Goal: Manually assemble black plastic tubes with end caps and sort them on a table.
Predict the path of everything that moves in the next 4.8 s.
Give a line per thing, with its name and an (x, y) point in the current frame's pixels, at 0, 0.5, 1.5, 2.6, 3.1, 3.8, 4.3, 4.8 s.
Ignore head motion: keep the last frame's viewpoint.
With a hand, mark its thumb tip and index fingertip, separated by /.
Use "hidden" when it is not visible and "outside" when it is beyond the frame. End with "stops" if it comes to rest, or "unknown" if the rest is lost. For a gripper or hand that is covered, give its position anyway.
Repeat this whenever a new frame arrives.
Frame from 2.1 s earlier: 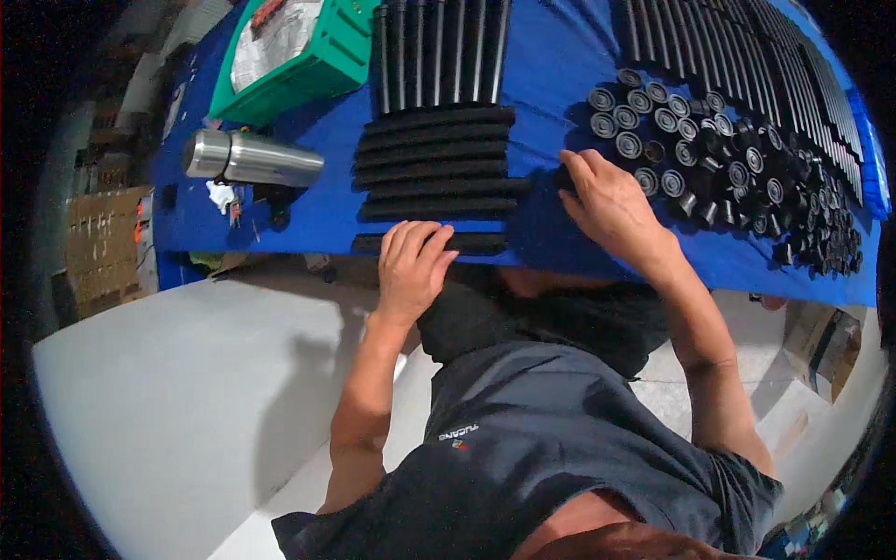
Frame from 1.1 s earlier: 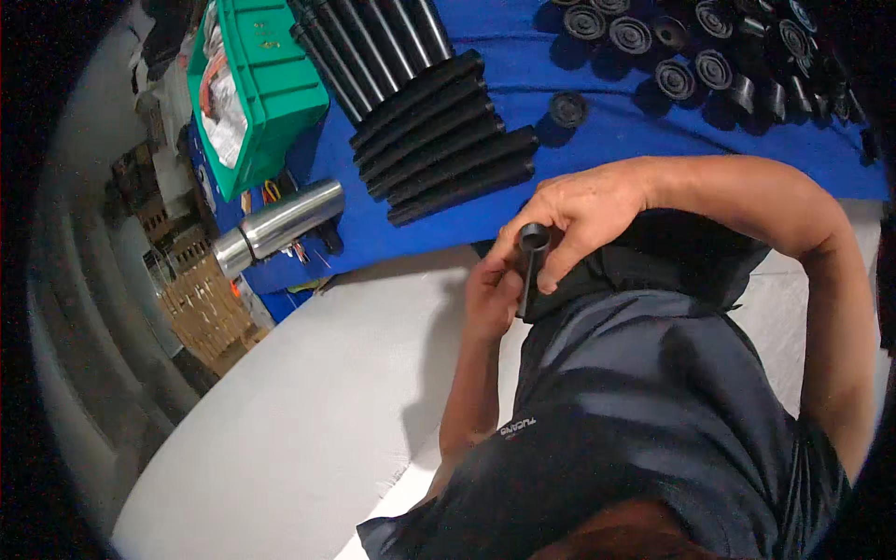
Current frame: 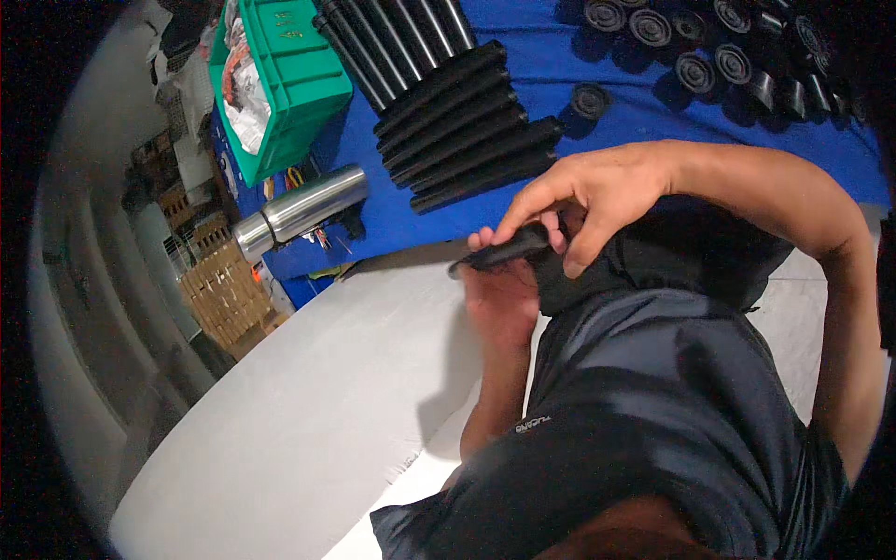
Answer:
black plastic tube: (504, 249) (528, 251) (461, 264) (437, 233) (425, 237) (431, 222) (452, 199) (454, 182)
black plastic end cap: (589, 101) (589, 101) hidden (542, 170) (544, 162) (544, 155) (589, 135) (606, 97)
left hand: (457, 269)/(474, 245) (486, 276)/(514, 240) (446, 270)/(460, 244) (460, 237)/(426, 202) (472, 205)/(424, 185) (486, 188)/(442, 178) (471, 206)/(450, 169) (307, 243)/(306, 244)
right hand: (571, 277)/(498, 241) (563, 267)/(525, 247) (568, 166)/(562, 112) (554, 208)/(521, 180) (557, 193)/(527, 145) (559, 184)/(530, 137) (572, 180)/(554, 140) (573, 146)/(554, 104)

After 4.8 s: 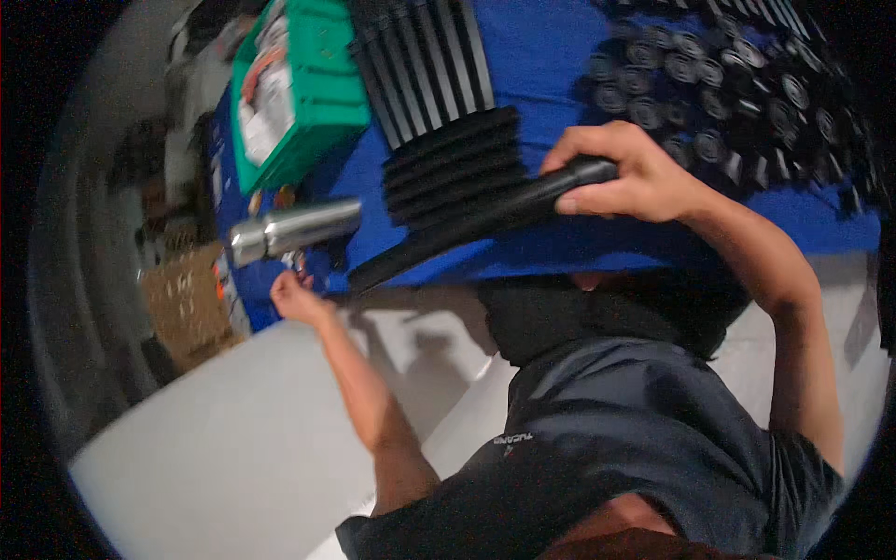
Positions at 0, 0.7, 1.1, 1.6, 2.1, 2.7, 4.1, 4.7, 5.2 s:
black plastic tube: (459, 228) (471, 256) (473, 262) (476, 256) (480, 265) (454, 251) (464, 240) (461, 247) (460, 250)
black plastic end cap: (594, 171) (550, 192) (550, 198) (551, 194) (564, 202) (564, 202) (583, 203) stops
left hand: (287, 271)/(286, 271) (414, 105)/(405, 95) (391, 125)/(382, 117) (378, 137)/(370, 131) (284, 265)/(277, 263) (454, 257)/(445, 225) (476, 247)/(457, 222) (466, 249)/(454, 222) (467, 257)/(450, 231)
right hand: (563, 208)/(550, 173) (532, 235)/(520, 215) (534, 242)/(525, 223) (535, 237)/(525, 218) (541, 243)/(528, 222) (538, 235)/(523, 194) (563, 235)/(547, 197) (564, 239)/(548, 201) (561, 244)/(549, 204)

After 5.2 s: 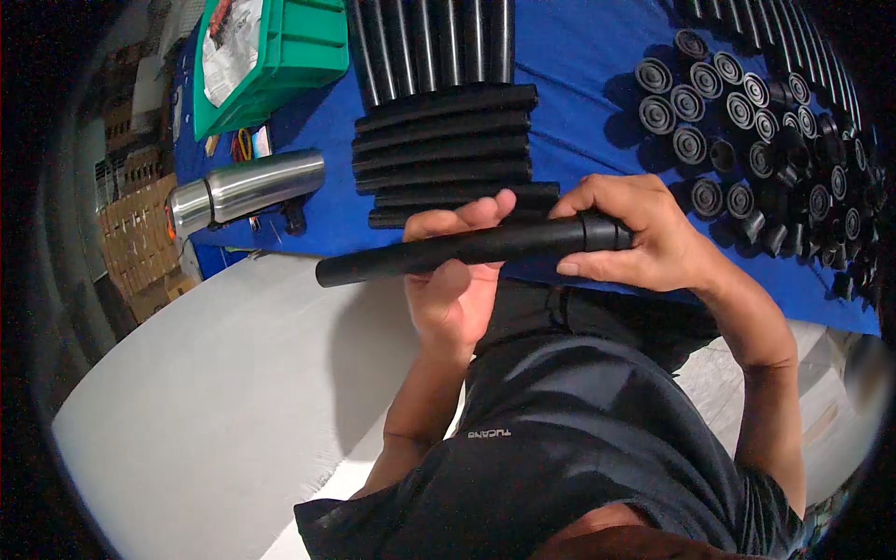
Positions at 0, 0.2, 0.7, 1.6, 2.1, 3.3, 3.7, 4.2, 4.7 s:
black plastic tube: (451, 251) (441, 247) (470, 57) (534, 109) (492, 269) (506, 300) stops
black plastic end cap: (606, 232) (599, 239) (696, 197) (738, 182) (631, 302) (613, 326) stops
left hand: (459, 262)/(442, 225) (466, 268)/(446, 222) (550, 69)/outside (563, 95)/(538, 64) (512, 289)/(516, 250) (501, 303)/(507, 269) (505, 302)/(513, 270) (510, 310)/(519, 276) (511, 311)/(515, 274)
right hand: (571, 265)/(566, 213) (566, 258)/(566, 211) (633, 212)/(665, 148) (678, 194)/(709, 133) (594, 319)/(610, 270) (582, 342)/(594, 308) (582, 338)/(598, 304) (582, 338)/(591, 312) (581, 343)/(595, 312)

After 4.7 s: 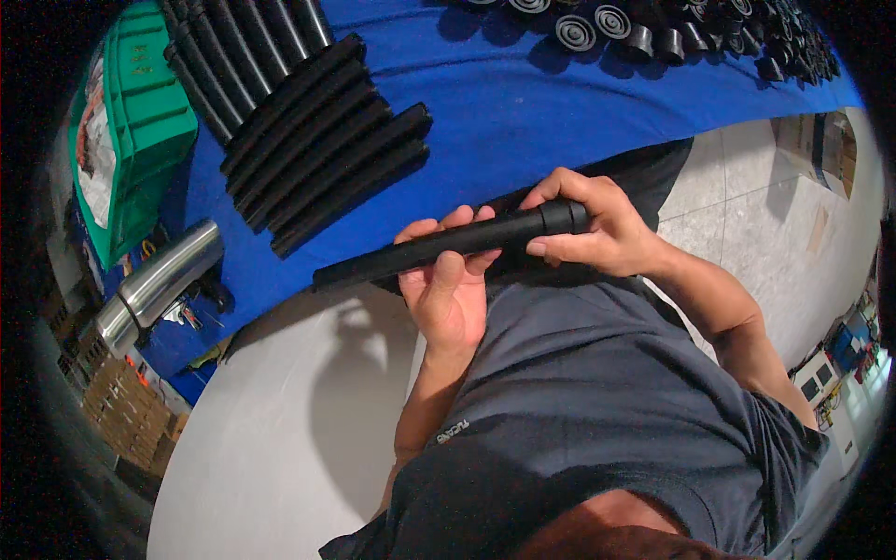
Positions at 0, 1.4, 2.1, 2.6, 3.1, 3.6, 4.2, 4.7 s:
black plastic tube: (431, 248) (424, 250) (426, 246) (419, 254) (380, 257) (288, 218) (256, 196) (259, 197)
black plastic end cap: (566, 217) (561, 202) (555, 209) (558, 214) (520, 211) (425, 112) (389, 112) (385, 122)
left hand: (442, 259)/(428, 221) (434, 251)/(412, 213) (438, 246)/(424, 221) (433, 262)/(412, 226) (393, 248)/(383, 226) (290, 231)/(266, 202) (241, 206)/(230, 185) (237, 213)/(229, 188)
right hand: (536, 252)/(533, 213) (537, 246)/(522, 202) (533, 241)/(529, 198) (539, 256)/(531, 216) (498, 241)/(484, 196) (402, 164)/(391, 139) (382, 155)/(361, 127) (383, 161)/(362, 112)

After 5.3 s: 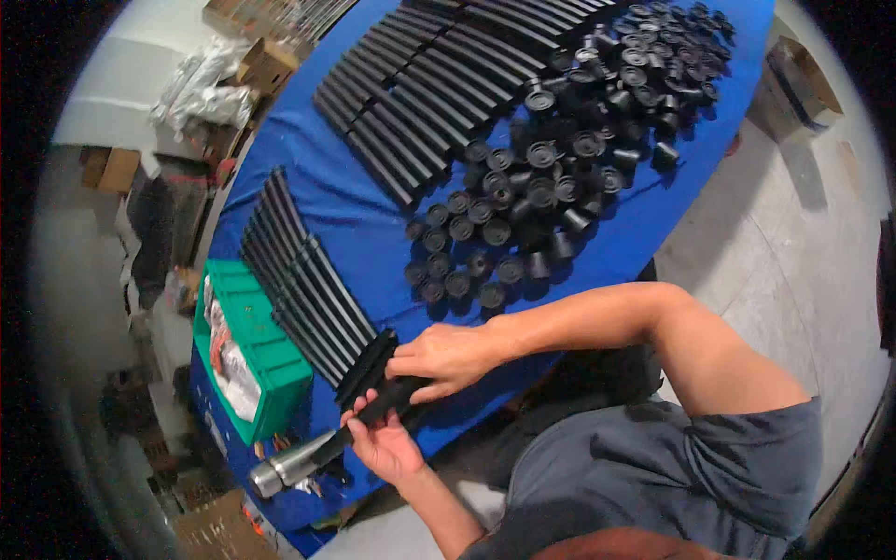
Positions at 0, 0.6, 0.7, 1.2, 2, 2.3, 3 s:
black plastic tube: (358, 421) (365, 424) (365, 426) (371, 430) (376, 421) (368, 431) (352, 373)
black plastic end cap: (413, 382) (428, 367) (429, 370) (435, 374) (433, 367) (430, 367) (430, 338)
left hand: (348, 424)/(351, 412) (359, 424)/(356, 413) (358, 427)/(356, 416) (363, 432)/(364, 418) (365, 420)/(371, 409) (358, 437)/(362, 414) (311, 372)/(339, 370)
right hand: (418, 399)/(401, 377) (427, 390)/(412, 372) (428, 395)/(411, 376) (435, 397)/(419, 380) (431, 391)/(418, 376) (425, 392)/(412, 373) (417, 360)/(415, 342)

